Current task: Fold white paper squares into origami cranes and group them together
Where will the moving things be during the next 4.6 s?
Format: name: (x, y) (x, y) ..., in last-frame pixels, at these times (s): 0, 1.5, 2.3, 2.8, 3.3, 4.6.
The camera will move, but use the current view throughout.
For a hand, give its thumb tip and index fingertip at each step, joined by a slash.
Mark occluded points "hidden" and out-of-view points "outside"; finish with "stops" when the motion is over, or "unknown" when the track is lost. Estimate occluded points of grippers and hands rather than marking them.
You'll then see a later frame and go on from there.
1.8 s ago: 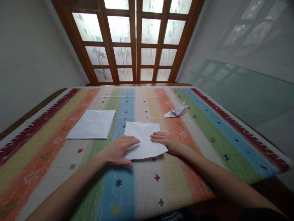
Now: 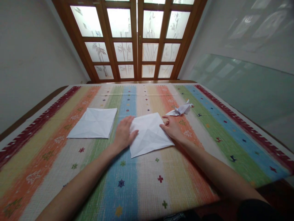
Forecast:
white origami paper sheet: (149, 134) (152, 144) (145, 125) (142, 126) (144, 126) (139, 122)
left hand: (137, 131)/(134, 118) (152, 145)/(154, 140) (132, 131)/(135, 126) (141, 133)/(145, 124) (141, 135)/(138, 122) (143, 132)/(147, 126)
right hand: (161, 124)/(161, 118) (160, 125)/(160, 109) (160, 125)/(159, 121) (150, 132)/(144, 126) (156, 137)/(153, 130) (155, 129)/(152, 125)

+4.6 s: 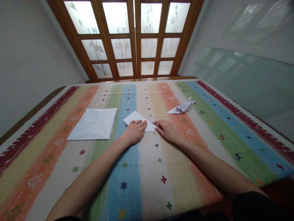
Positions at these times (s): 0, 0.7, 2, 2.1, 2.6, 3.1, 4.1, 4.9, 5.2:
white origami paper sheet: (140, 121) (148, 118) (150, 128) (150, 127) (150, 116) (149, 121) (147, 123) (151, 122) (155, 123)
left hand: (145, 131)/(148, 126) (139, 114)/(137, 113) (151, 137)/(150, 129) (151, 137)/(151, 129) (142, 123)/(143, 121) (147, 125)/(141, 114) (152, 136)/(142, 113) (156, 136)/(144, 114) (158, 141)/(151, 119)
right hand: (156, 128)/(154, 124) (158, 131)/(154, 123) (163, 125)/(165, 120) (164, 126)/(165, 120) (169, 122)/(169, 115) (151, 119)/(151, 121) (149, 127)/(150, 120) (152, 126)/(158, 110) (152, 122)/(162, 110)

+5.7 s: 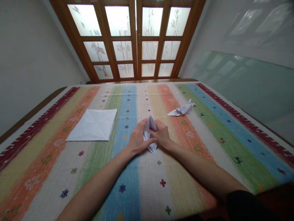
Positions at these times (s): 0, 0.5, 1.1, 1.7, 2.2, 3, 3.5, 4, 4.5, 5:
white origami paper sheet: (150, 133) (148, 133) (145, 134) (144, 133) (147, 133) (145, 127) (146, 127) (143, 125) stops
left hand: (155, 137)/(148, 119) (141, 131)/(144, 118) (138, 134)/(145, 129) (135, 141)/(136, 137) (145, 139)/(149, 127) (143, 140)/(141, 119) (142, 136)/(144, 123) (137, 128)/(137, 128) (142, 131)/(139, 126) (141, 137)/(138, 116)
right hand: (150, 128)/(150, 128) (152, 125)/(151, 127) (156, 132)/(149, 133) (148, 146)/(153, 140) (148, 142)/(150, 142) (157, 130)/(156, 128) (152, 139)/(152, 140) (147, 138)/(145, 134) (146, 136)/(148, 136) (136, 136)/(137, 126)

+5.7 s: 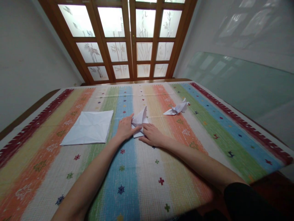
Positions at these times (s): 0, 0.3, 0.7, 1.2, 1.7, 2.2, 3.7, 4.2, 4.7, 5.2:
white origami paper sheet: (140, 122) (141, 124) (141, 126) (142, 131) (144, 127) (144, 125) (144, 124) (144, 124) (145, 124) (142, 129)
left hand: (140, 126)/(134, 115) (138, 126)/(134, 116) (135, 126)/(133, 116) (136, 127)/(138, 120) (140, 129)/(141, 127) (142, 130)/(142, 132) (141, 132)/(142, 131) (141, 132)/(143, 127) (141, 132)/(142, 119) (140, 120)/(137, 114)
right hand: (139, 139)/(139, 132) (146, 134)/(147, 133) (146, 130)/(148, 131) (154, 126)/(149, 125) (151, 129)/(149, 131) (150, 125)/(151, 126) (146, 125)/(149, 119) (146, 126)/(148, 124) (149, 121)/(148, 117) (146, 120)/(146, 122)

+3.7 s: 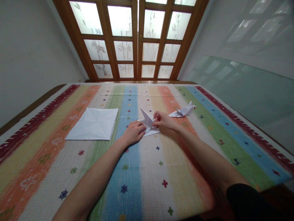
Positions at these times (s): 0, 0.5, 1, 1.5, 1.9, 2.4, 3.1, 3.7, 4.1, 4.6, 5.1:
white origami paper sheet: (148, 124) (149, 125) (149, 125) (146, 129) (147, 137) (146, 142) (148, 146) (152, 149) (153, 149) (150, 150) (147, 151)
left hand: (145, 132)/(145, 131) (144, 132)/(147, 127) (144, 132)/(147, 120) (145, 121)/(142, 114) (145, 119)/(143, 124) (143, 118)/(146, 118) (144, 118)/(146, 116) (148, 121)/(146, 116) (148, 122)/(146, 117) (148, 121)/(147, 119) (148, 120)/(148, 119)
right hand: (151, 126)/(154, 120) (150, 126)/(153, 125) (154, 122)/(153, 117) (151, 121)/(150, 122) (148, 124)/(149, 127) (147, 123)/(147, 125) (147, 124)/(150, 130) stops

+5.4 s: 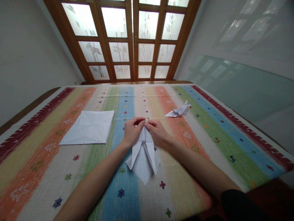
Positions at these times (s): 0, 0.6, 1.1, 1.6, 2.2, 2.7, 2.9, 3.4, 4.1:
white origami paper sheet: (144, 152) (145, 151) (144, 150) (144, 142) (148, 142) (145, 141) (145, 141) (147, 139) (139, 127)
left hand: (144, 121)/(146, 119) (146, 122)/(146, 121) (141, 118)/(142, 122) (144, 130)/(145, 131) (147, 143)/(148, 128) (144, 148)/(145, 126) (141, 153)/(144, 132) (143, 150)/(144, 138) (135, 126)/(128, 118)
right hand: (144, 124)/(148, 130) (145, 123)/(147, 129) (141, 133)/(144, 134) (149, 137)/(144, 137) (153, 191)/(143, 160) (152, 143)/(149, 134) (153, 136)/(149, 130) (152, 134)/(149, 126) (145, 128)/(146, 120)

